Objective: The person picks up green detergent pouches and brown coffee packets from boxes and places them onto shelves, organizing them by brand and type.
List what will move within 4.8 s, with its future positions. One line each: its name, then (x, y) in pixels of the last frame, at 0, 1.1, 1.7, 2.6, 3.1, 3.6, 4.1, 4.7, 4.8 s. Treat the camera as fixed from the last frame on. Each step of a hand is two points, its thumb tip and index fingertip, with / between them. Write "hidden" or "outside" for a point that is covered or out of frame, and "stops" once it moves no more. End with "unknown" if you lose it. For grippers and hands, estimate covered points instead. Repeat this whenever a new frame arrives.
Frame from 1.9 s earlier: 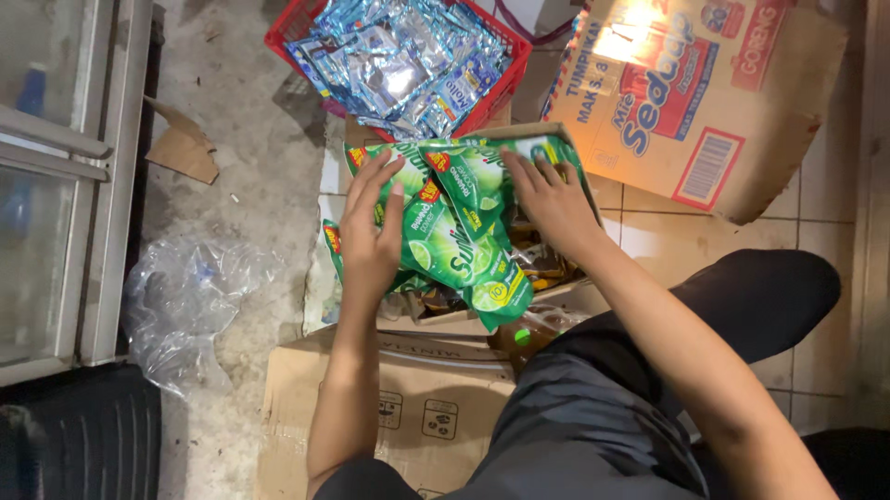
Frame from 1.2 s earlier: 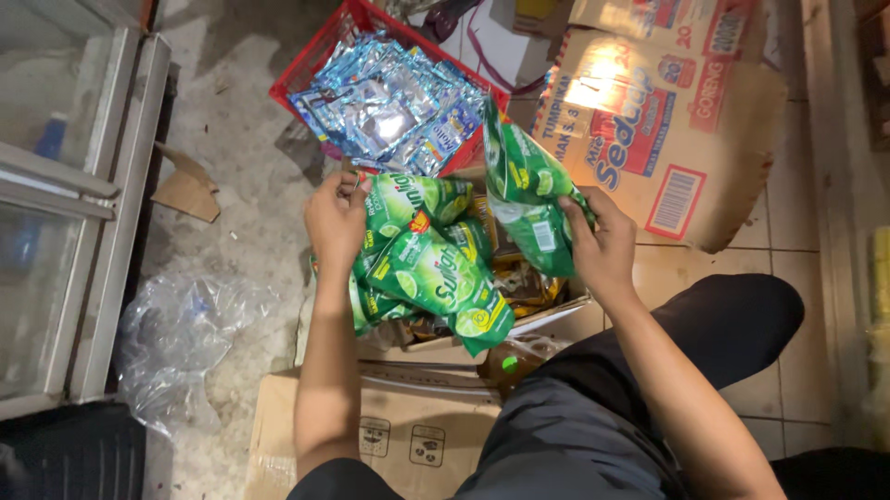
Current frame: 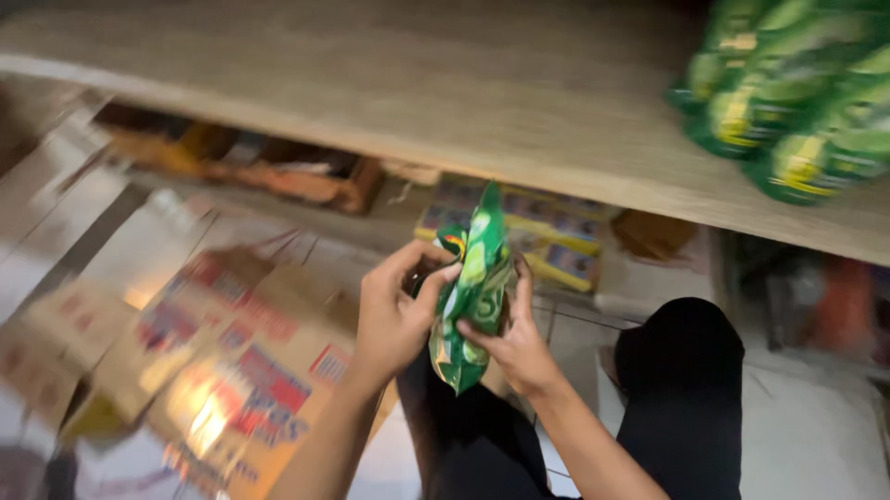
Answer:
green Sunlight detergent pouch: (483, 278) (748, 113) (707, 105) (684, 71) (697, 52) (681, 21) (687, 16) outside outside
green Sunlight detergent pouch: (448, 306) (544, 269) (556, 268) (565, 275) (574, 275) (581, 276) (581, 285) (597, 251) (634, 202)
left hand: (448, 271)/(449, 266) (511, 243)/(525, 220) (522, 230)/(541, 213) (545, 238)/(561, 222) (545, 250)/(563, 236) (551, 259)/(571, 244) (552, 267)/(576, 252) (608, 198)/(635, 184) (646, 138)/(668, 128)
right hand: (461, 329)/(512, 248) (684, 145)/(757, 55) (690, 68)/(802, 32) (724, 47)/(776, 13) (620, 158)/(588, 124) (618, 121)/(594, 94) (626, 120)/(596, 84) (597, 243)/(592, 222) (636, 189)/(642, 163)

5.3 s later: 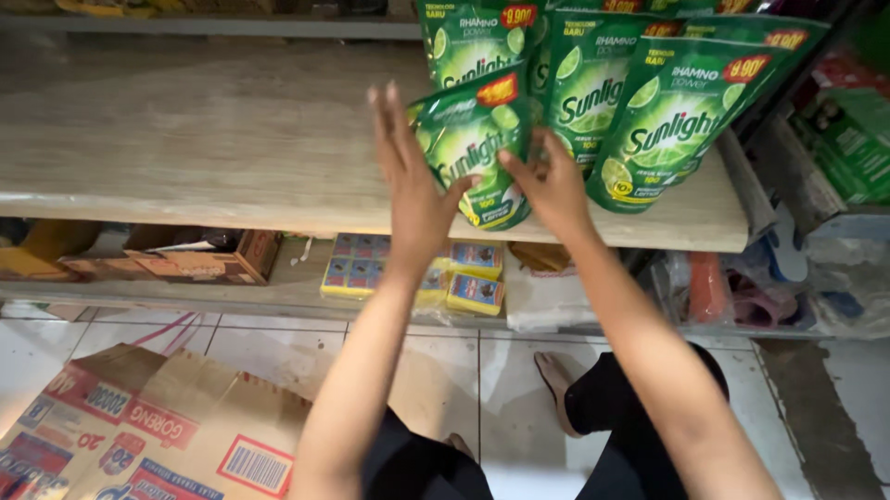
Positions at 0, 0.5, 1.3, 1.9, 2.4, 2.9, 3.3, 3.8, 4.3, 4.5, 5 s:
green Sunlight detergent pouch: (474, 150) (479, 158) (495, 116) (509, 99) (510, 92) (509, 96) (506, 98) hidden hidden hidden hidden
left hand: (481, 180)/(390, 90) (464, 194)/(455, 177) (500, 203)/(437, 131) (507, 183)/(452, 113) (509, 180)/(484, 109) (514, 182)/(488, 111) (523, 189)/(469, 121) (299, 445)/(217, 421) outside outside outside
right hand: (504, 157)/(517, 140) (526, 161)/(526, 168) (513, 177)/(547, 146) (524, 171)/(525, 152) (527, 184)/(516, 111) (533, 167)/(533, 110) (545, 159)/(560, 116) (374, 330)/(374, 289) outside outside outside

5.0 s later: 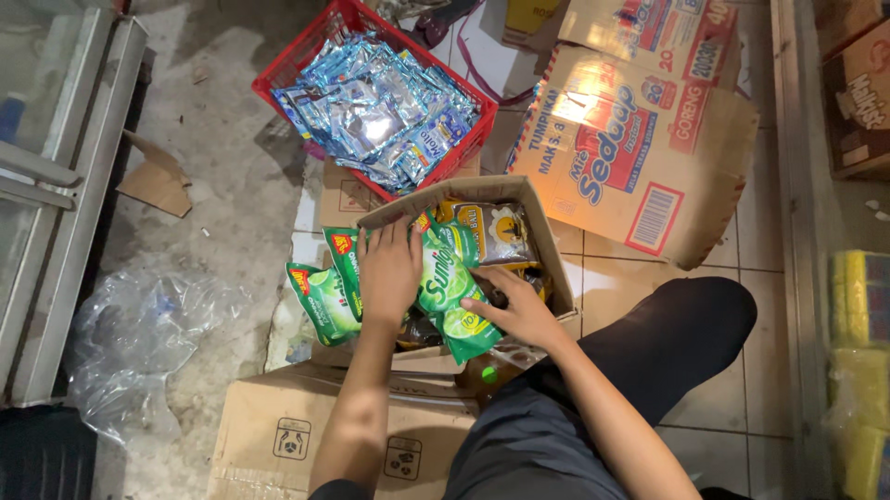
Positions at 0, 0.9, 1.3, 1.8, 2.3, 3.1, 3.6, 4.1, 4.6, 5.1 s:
green Sunlight detergent pouch: (448, 285) (458, 283) (459, 284) (442, 282) (439, 286) (491, 278) (545, 302) (596, 273) (658, 279) (877, 333)
left hand: (417, 231)/(406, 220) (426, 228)/(418, 219) (434, 229)/(423, 220) (409, 225)/(404, 216) (396, 230)/(404, 221) (480, 264)/(494, 258) (555, 274)/(572, 270) (620, 238)/(658, 224) (705, 237)/(781, 216) (810, 291)/(822, 247)
right hand: (466, 306)/(475, 271) (475, 305)/(480, 273) (478, 306)/(480, 278) (470, 307)/(474, 280) (490, 306)/(490, 280) (498, 313)/(522, 252) (499, 332)/(515, 277) (527, 315)/(550, 273) (568, 305)/(596, 262) (741, 348)/(756, 320)

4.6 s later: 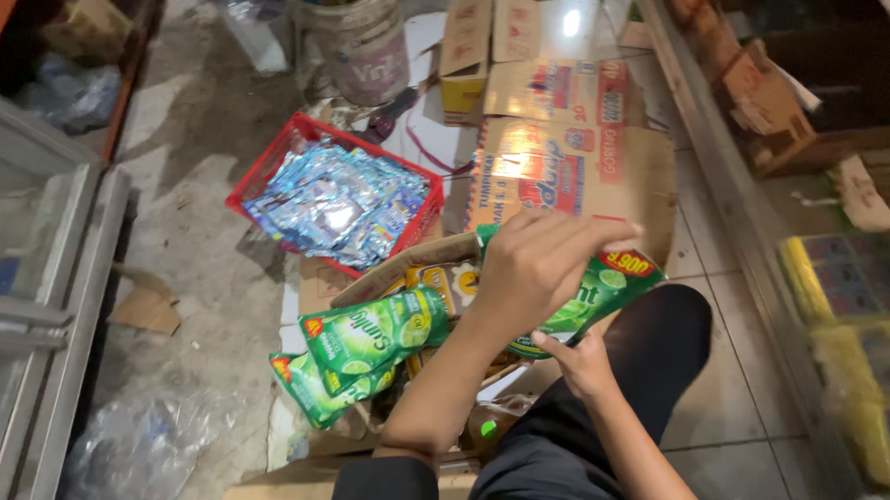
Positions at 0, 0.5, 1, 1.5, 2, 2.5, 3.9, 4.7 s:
green Sunlight detergent pouch: (581, 292) (761, 301) outside outside outside outside stops
green Sunlight detergent pouch: (373, 329) hidden hidden hidden hidden hidden (360, 302) (453, 282)
left hand: (587, 247)/(623, 219) (700, 277)/(702, 241) outside outside outside outside (355, 326)/(364, 306) (289, 363)/(230, 375)
right hand: (534, 339)/(551, 297) (686, 344)/(695, 318) outside outside outside outside (441, 355)/(436, 316) (472, 340)/(469, 312)

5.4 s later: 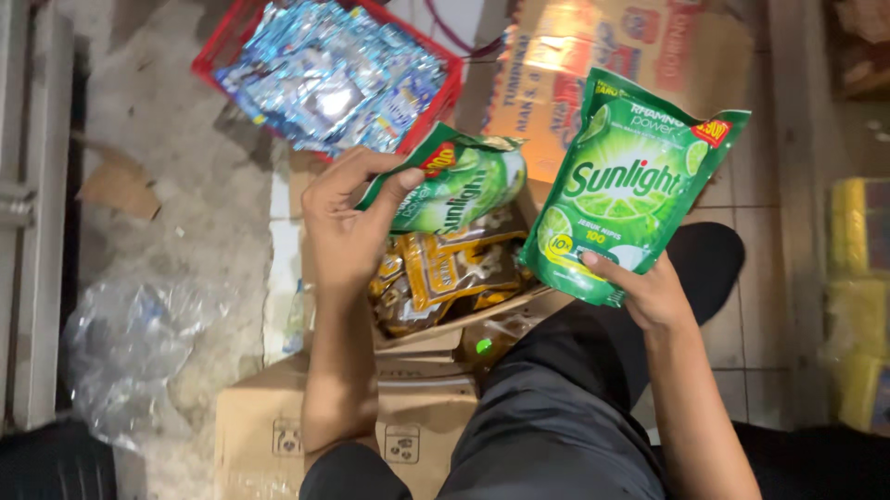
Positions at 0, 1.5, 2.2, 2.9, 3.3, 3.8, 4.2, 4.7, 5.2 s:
green Sunlight detergent pouch: (629, 187) outside outside outside hidden hidden hidden hidden hidden
green Sunlight detergent pouch: (452, 187) outside outside outside outside outside outside outside outside
left hand: (419, 170)/(412, 157) outside outside outside outside unknown
right hand: (588, 260)/(598, 216) outside outside outside outside outside outside outside outside

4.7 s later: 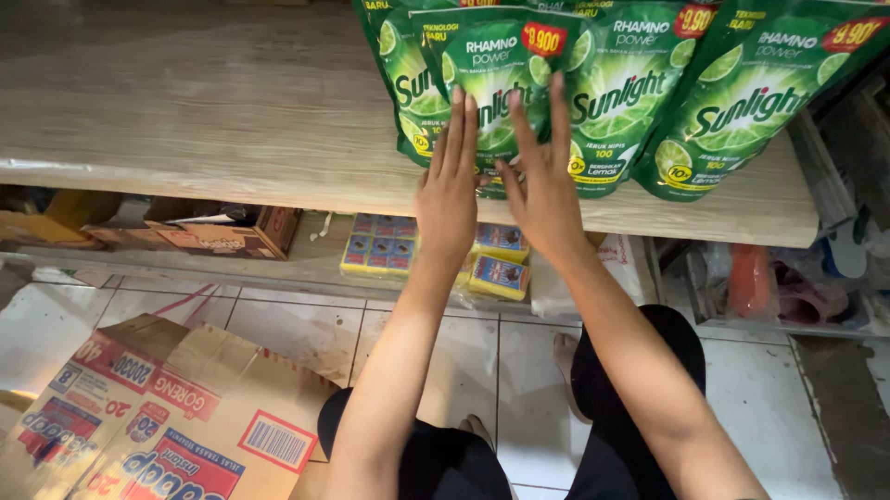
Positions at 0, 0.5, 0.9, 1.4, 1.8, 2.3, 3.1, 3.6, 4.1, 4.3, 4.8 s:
left hand: (477, 173)/(469, 95) (467, 169)/(469, 103) outside outside outside outside outside outside unknown
right hand: (501, 165)/(519, 96) (507, 173)/(546, 113) (288, 372)/(271, 327) outside/(256, 495) outside outside outside outside outside outside outside

